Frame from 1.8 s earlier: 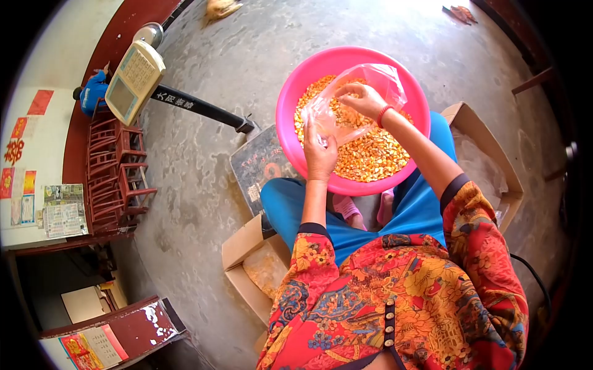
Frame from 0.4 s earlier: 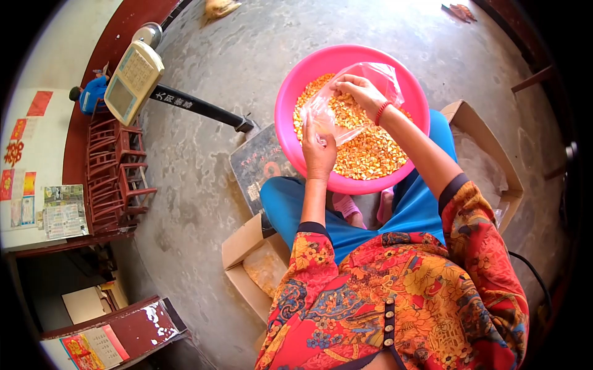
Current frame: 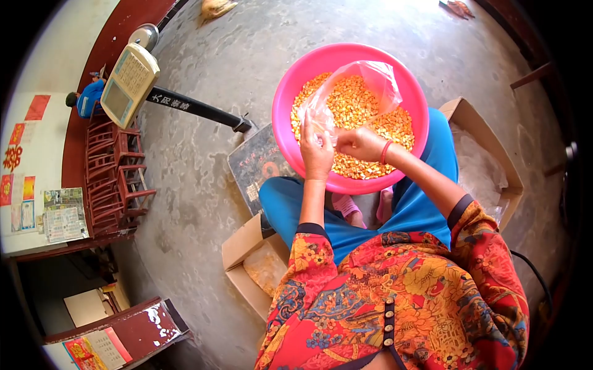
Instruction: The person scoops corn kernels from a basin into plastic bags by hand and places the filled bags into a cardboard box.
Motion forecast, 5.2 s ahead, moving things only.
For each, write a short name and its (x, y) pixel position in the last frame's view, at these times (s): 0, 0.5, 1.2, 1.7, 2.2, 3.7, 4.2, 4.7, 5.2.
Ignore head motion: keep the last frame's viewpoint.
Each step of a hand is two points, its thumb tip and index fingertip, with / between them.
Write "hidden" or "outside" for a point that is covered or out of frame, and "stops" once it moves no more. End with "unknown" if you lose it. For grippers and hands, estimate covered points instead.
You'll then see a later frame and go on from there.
clear plastic bag of corn: (350, 102) (348, 103) (345, 106) (345, 108) (358, 129) (255, 193) stops
right hand: (342, 150)/(340, 149) (347, 172)/(350, 169) (346, 100)/(341, 97) (374, 85)/(371, 87) (350, 91)/(340, 83) (390, 137)/(388, 136) stops

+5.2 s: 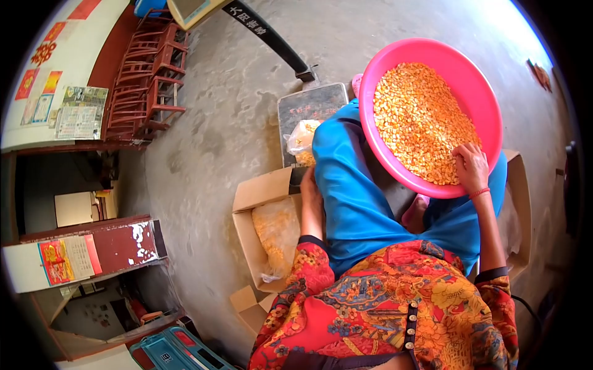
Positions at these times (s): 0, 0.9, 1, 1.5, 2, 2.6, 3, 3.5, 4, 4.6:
clear plastic bag of corn: (302, 142) (282, 141) (273, 144) (305, 117) (490, 136) (236, 227) (278, 246) (280, 244) (282, 233) (284, 220)
pink basin of corn kernels: (431, 118) (432, 118) (432, 118) (433, 118) (434, 120) (427, 119) (427, 119) (427, 121) (432, 119) (446, 122)
left hand: (309, 164)/(319, 163) (242, 133)/(246, 130) (229, 130)/(230, 124) (192, 95)/(185, 68) (381, 58)/(395, 39) (202, 220)/(206, 211) (269, 252)/(272, 253) (285, 245)/(292, 247) (295, 240)/(301, 240) (279, 218)/(278, 217)

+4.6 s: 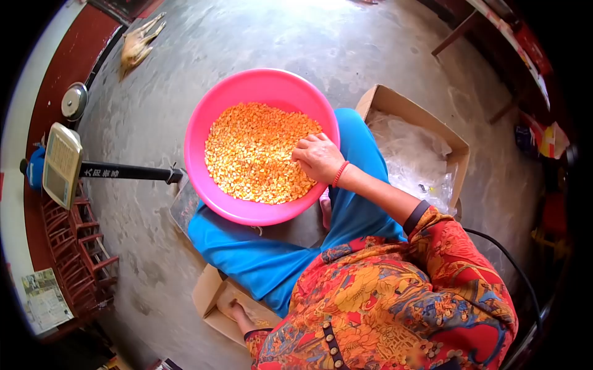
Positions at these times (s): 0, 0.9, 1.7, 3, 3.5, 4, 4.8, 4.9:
plastic bag with yellow smiley print: hidden (420, 188) (443, 156) (376, 147) (238, 152) (273, 160) (262, 175) (260, 181)
left hand: (235, 299)/(235, 299) (249, 199)/(253, 195) (249, 194)/(249, 185) (354, 171)/(324, 107) (186, 164)/(181, 151) (230, 150)/(218, 139) (246, 182)/(239, 173) (244, 189)/(243, 179)
right hand: (302, 161)/(299, 161) (396, 182)/(397, 181) (437, 139)/(438, 143) (314, 284)/(299, 282) (282, 261)/(282, 258) (286, 244)/(290, 241) (264, 177)/(253, 157) (266, 165)/(255, 150)

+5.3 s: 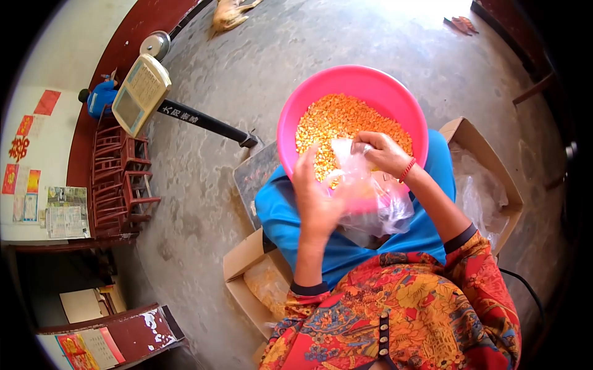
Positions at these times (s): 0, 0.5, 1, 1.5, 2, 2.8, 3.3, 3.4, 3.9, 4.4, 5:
plastic bag with yellow smiley print: (369, 190) (363, 185) (350, 182) (355, 166) (352, 175) (346, 131) (343, 140) (346, 137) (352, 135) (343, 152) (343, 151)
left hand: (352, 179)/(315, 145) (330, 174)/(331, 164) (300, 177)/(303, 171) (326, 160)/(322, 154) (328, 185)/(323, 173) (308, 151)/(310, 144) (296, 146)/(311, 138) (309, 149)/(314, 140) (325, 156)/(315, 146) (309, 165)/(293, 153) (312, 168)/(307, 151)
right hand: (358, 149)/(356, 152) (372, 152)/(365, 148) (381, 151)/(377, 148) (349, 178)/(344, 170) (355, 179)/(344, 167) (370, 139)/(358, 134) (354, 186)/(347, 183) (355, 186)/(352, 182) (341, 172)/(343, 182) (327, 153)/(320, 148) (336, 150)/(318, 135)

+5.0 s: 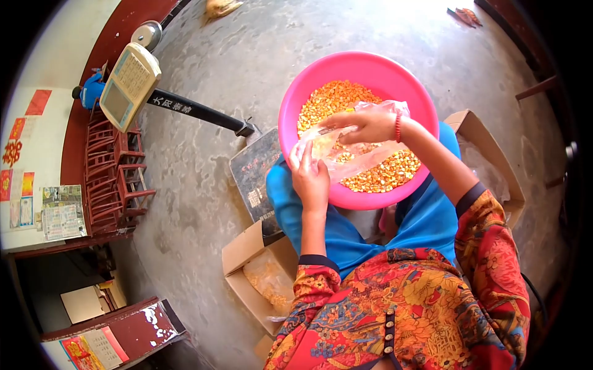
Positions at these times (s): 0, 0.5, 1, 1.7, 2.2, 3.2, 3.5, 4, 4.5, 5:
plastic bag with yellow smiley print: (350, 143) (356, 133) stops
left hand: (317, 162)/(311, 143) (328, 161)/(313, 132) (333, 160)/(312, 133) (342, 165)/(314, 132) (338, 163)/(312, 133) (330, 164)/(314, 134) (329, 165)/(313, 133) (329, 164)/(313, 134) (328, 161)/(310, 135) (326, 166)/(309, 134)
right hand: (344, 143)/(324, 126) (371, 162)/(362, 154) (390, 168)/(383, 162) (377, 158)/(376, 164) (364, 166)/(364, 167) (364, 141)/(364, 152) (348, 141)/(345, 138) (373, 186)/(371, 184) (369, 179)/(371, 180) (348, 150)/(344, 145)

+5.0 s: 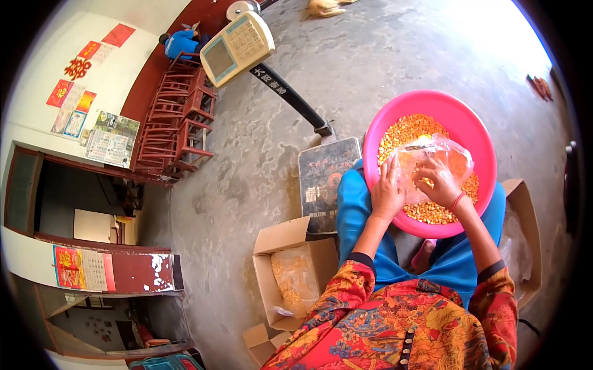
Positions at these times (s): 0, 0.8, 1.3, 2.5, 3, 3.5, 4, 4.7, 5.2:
right hand: (421, 177)/(419, 172) (429, 216)/(433, 216) (445, 146)/(441, 153) (451, 196)/(447, 191) (437, 210)/(437, 208) (448, 159)/(442, 163) (423, 206)/(420, 210) (431, 209)/(433, 209) (430, 152)/(429, 146)

